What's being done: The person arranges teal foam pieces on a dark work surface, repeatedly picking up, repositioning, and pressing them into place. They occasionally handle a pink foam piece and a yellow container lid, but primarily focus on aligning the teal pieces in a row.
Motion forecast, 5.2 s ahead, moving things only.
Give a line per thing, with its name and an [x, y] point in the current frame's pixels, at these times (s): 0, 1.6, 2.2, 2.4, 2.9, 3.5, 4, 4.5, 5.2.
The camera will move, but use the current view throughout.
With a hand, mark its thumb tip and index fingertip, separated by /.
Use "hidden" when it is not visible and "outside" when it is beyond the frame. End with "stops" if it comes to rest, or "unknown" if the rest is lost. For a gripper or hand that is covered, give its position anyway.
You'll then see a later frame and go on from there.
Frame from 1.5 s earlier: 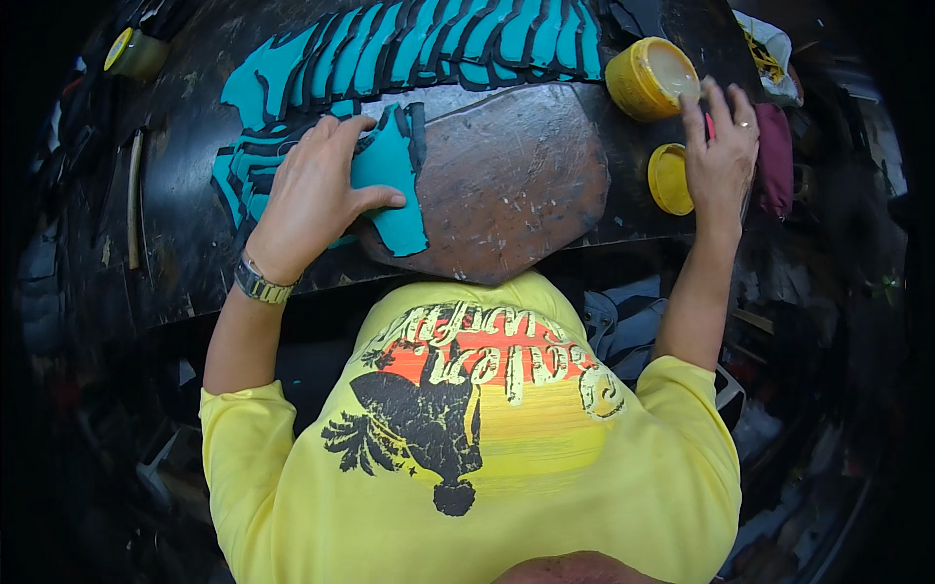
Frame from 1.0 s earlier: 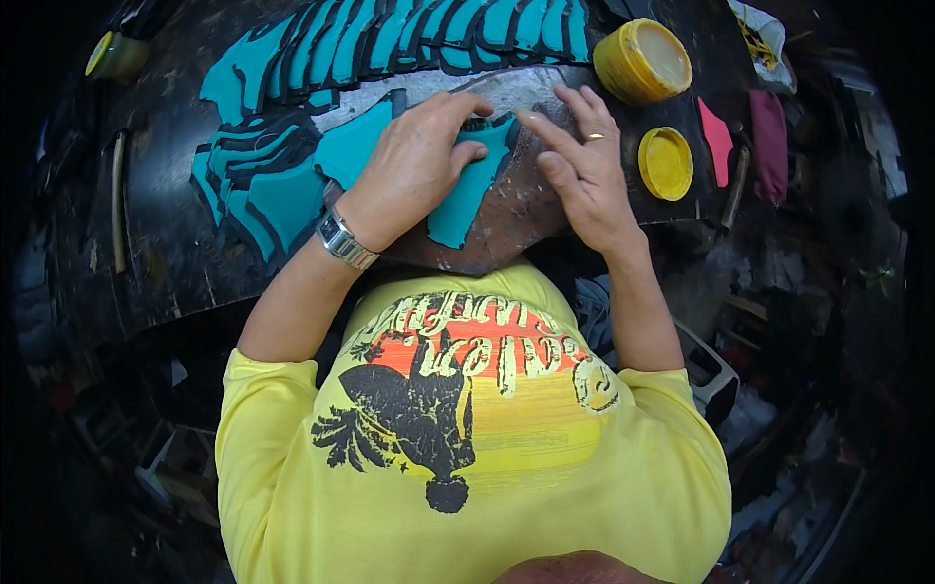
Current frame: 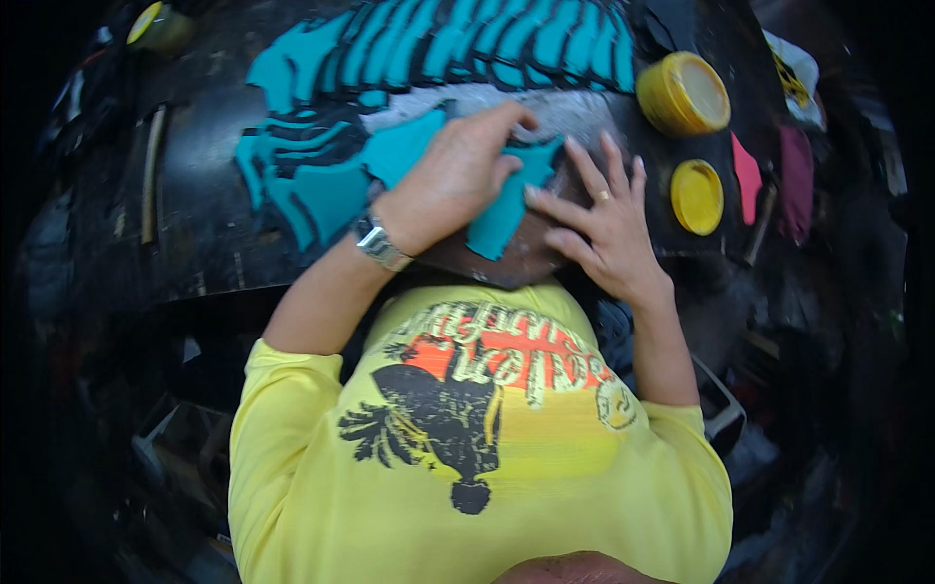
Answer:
teal foam piece with black backing: [511, 193] [284, 71] [284, 71] [284, 71] [284, 71] [284, 71] hidden hidden hidden
teal foam piece with black backing: [400, 147] [510, 189] [507, 186] [506, 186] [506, 185] [272, 50] [279, 61] stops
left hand: [517, 157]/[535, 116] [514, 166]/[500, 135] [513, 159]/[498, 132] [511, 157]/[498, 133] [514, 157]/[502, 133] [263, 22]/[267, 19] [293, 34]/[285, 15] [488, 200]/[489, 175] [485, 195]/[489, 172]
right hand: [546, 236]/[535, 194] [588, 156]/[568, 148] [558, 192]/[547, 155] [549, 231]/[534, 196] [543, 220]/[532, 175] [574, 189]/[596, 138] [589, 182]/[625, 129] [679, 31]/[719, 20] [689, 19]/outside

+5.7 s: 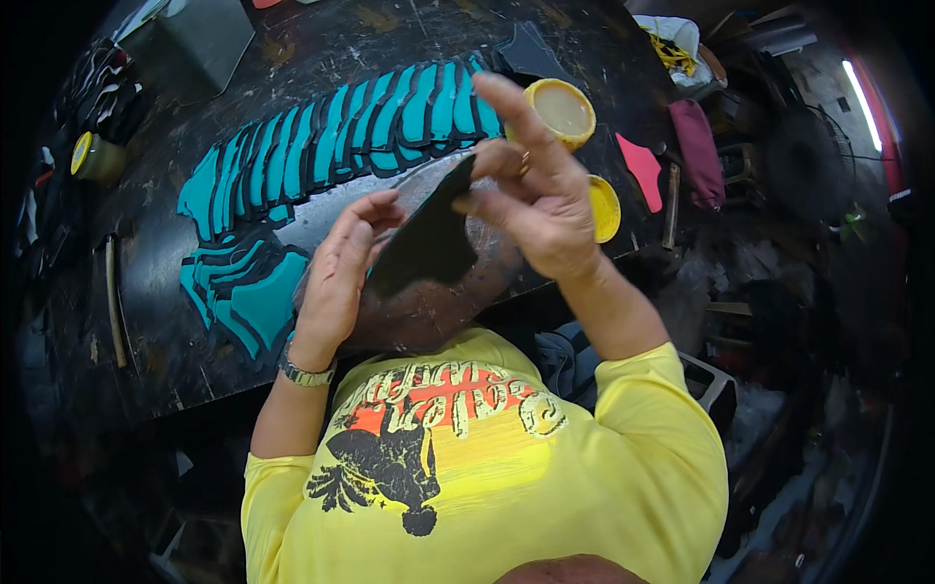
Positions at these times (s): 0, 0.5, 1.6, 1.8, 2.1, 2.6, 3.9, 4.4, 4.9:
teal foam piece with black backing: [431, 237] [437, 254] [392, 253] [389, 251] [377, 242] [371, 249] stops
stack of teal and black foam pieces: [529, 55] [529, 55] [530, 54] [537, 55] [547, 57] [569, 3] [330, 301] [288, 287] [286, 287]
left hand: [363, 219]/[387, 189] [406, 262]/[424, 229] [376, 275]/[360, 223] [370, 281]/[352, 223] [366, 269]/[342, 215] [400, 229]/[375, 160] [315, 302]/[298, 247] [286, 294]/[258, 249] [285, 287]/[253, 248]
right hand: [463, 202]/[484, 68] [462, 173]/[464, 74] [535, 83]/[550, 18] [548, 78]/[565, 22] [561, 81]/[581, 22] [573, 33]/outside [396, 243]/[360, 197] [598, 65]/[601, 43] [548, 87]/[550, 40]

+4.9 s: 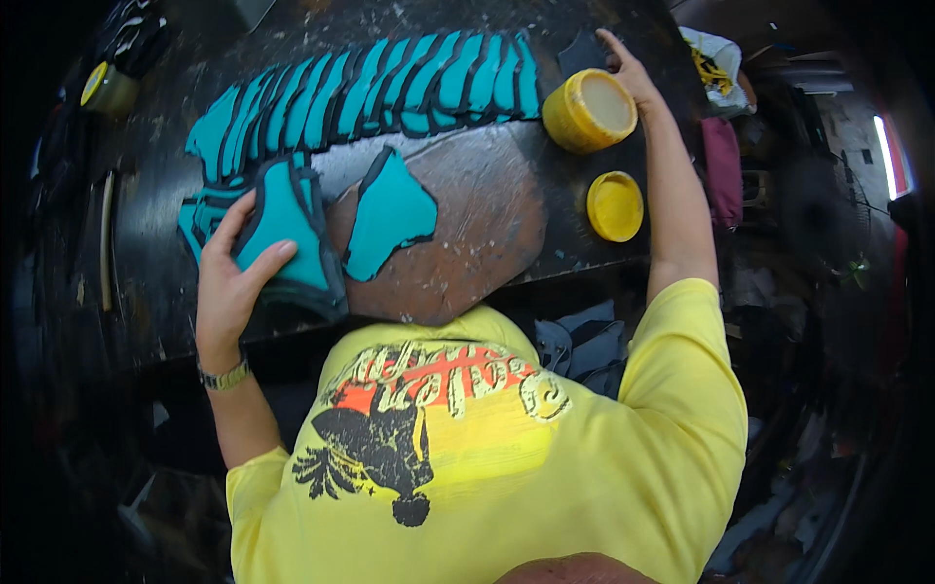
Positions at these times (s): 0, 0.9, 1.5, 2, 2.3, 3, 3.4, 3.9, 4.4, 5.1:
stack of teal and black foam pieces: [289, 241] [311, 263] [306, 265] [308, 239] stops
teal foam piece with black backing: [583, 54] [293, 172] [278, 186] [477, 215] [493, 215] [488, 192] [490, 191] [495, 190] [521, 49] [546, 84]
left hand: [290, 241]/[261, 195] [275, 209]/[244, 142] [237, 218]/[218, 167] [463, 230]/[475, 197] [487, 227]/[502, 198] [469, 205]/[487, 171] [468, 206]/[487, 171] [472, 207]/[493, 173] [490, 51]/[509, 24] [385, 213]/[385, 137]
right hand: [585, 80]/[595, 34] [428, 181]/[403, 93] [416, 192]/[379, 142] [632, 100]/[630, 88] [647, 97]/[649, 81] [512, 233]/[500, 200] [533, 275]/[506, 244] [531, 251]/[540, 207] [578, 119]/[668, 74] [663, 147]/[647, 128]

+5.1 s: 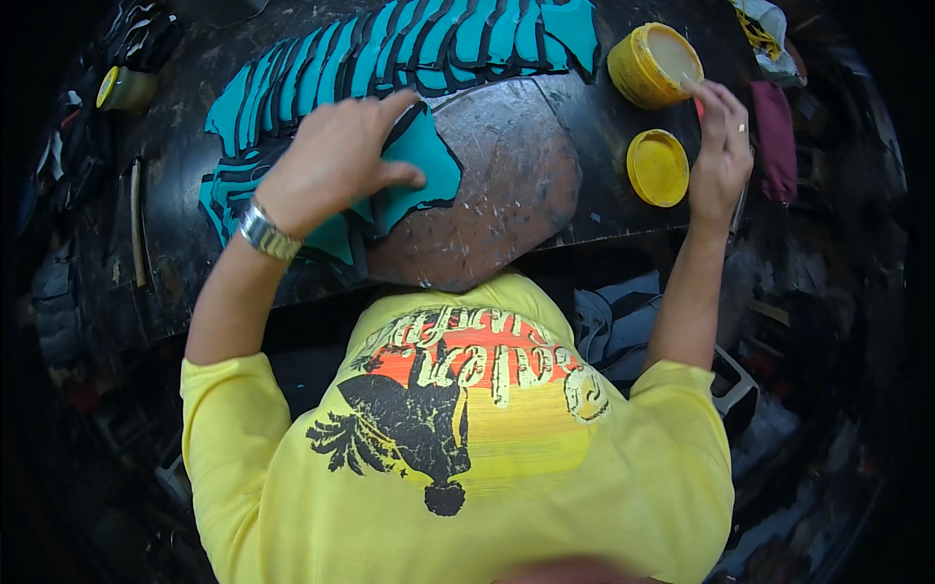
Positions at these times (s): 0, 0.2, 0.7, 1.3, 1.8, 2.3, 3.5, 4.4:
teal foam piece with black backing: [419, 164] [416, 169] [448, 176] [517, 152] [534, 127] [531, 130] [546, 15] hidden
teal foam piece with black backing: [338, 172] [338, 172] [338, 172] [338, 172] [338, 172] [338, 172] [338, 172] [457, 127]
left hand: [408, 176]/[405, 98] [418, 180]/[420, 97] [447, 186]/[471, 87] [474, 179]/[474, 98] [529, 113]/[535, 55] [529, 117]/[540, 79] [532, 9]/outside [441, 148]/[434, 93]
right hand: [708, 104]/[690, 83] [685, 48]/[686, 38] [663, 112]/[682, 99] [576, 166]/[657, 97] [567, 174]/[564, 133] [537, 238]/[525, 205] [689, 120]/[688, 91] [607, 163]/[602, 150]

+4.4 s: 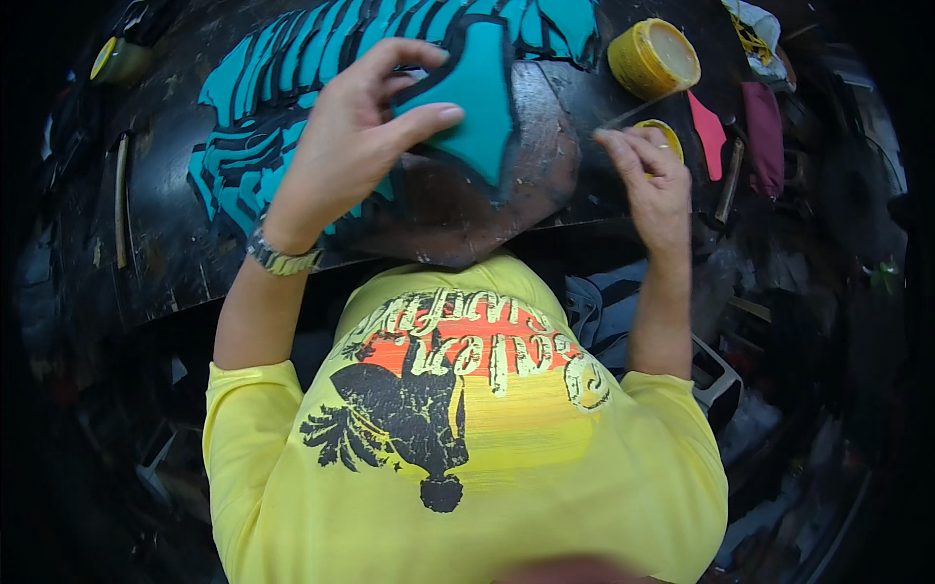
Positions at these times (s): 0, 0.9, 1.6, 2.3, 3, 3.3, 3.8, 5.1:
teal foam piece with black backing: [467, 99] [513, 133] [553, 1] stops
pink foam piece with black backing: [709, 133] [709, 133] [709, 133] [709, 133] [705, 124] [742, 135] [540, 181] [413, 75]
left hand: [447, 121]/[443, 68] [503, 126]/[514, 102] outside [392, 84]/[393, 49] [341, 158]/[320, 113] [477, 193]/[485, 149] [513, 133]/[538, 152] [433, 127]/[486, 87]
right hand: [606, 147]/[600, 136] [537, 191]/[535, 152] [613, 183]/[617, 142] [712, 98]/[728, 83] [693, 140]/[720, 109] [729, 144]/[764, 117] [602, 152]/[622, 84] [583, 136]/[615, 74]

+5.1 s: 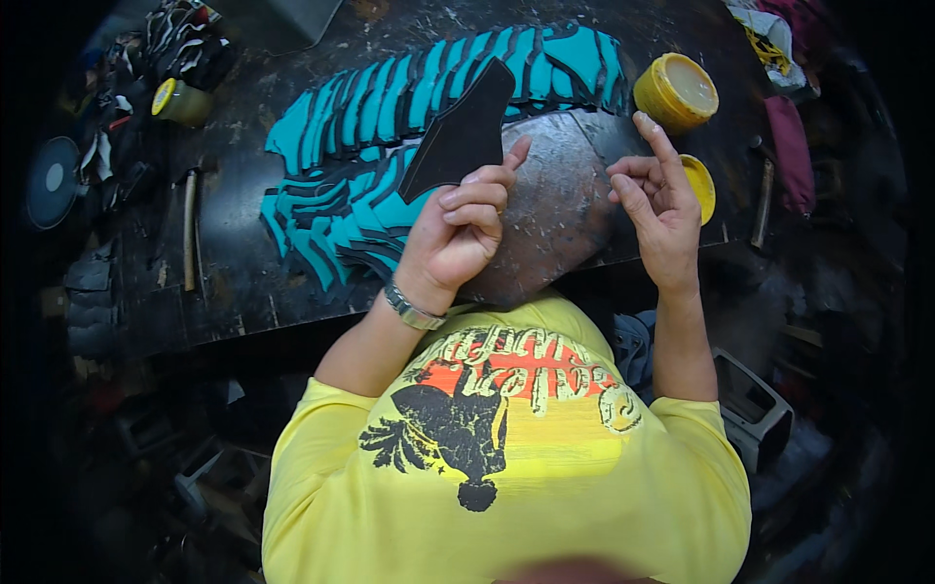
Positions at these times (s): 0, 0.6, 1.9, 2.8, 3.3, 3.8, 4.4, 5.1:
pink foam piece with black backing: [462, 134] [528, 169] [533, 176] [531, 200] [616, 224] [607, 187] [603, 134] [708, 92]
left hand: [482, 180]/[527, 140] [486, 167]/[482, 145] [511, 202]/[499, 155] [516, 216]/[515, 190] [552, 240]/[573, 229] [538, 214]/[566, 200] [531, 195]/[545, 154] [422, 209]/[379, 166]
right hand: [616, 180]/[638, 117] [563, 217]/[599, 127] [574, 215]/[606, 144] [590, 216]/[631, 145] [593, 192]/[617, 126] [606, 174]/[624, 111] [620, 168]/[628, 96] [601, 117]/[627, 53]

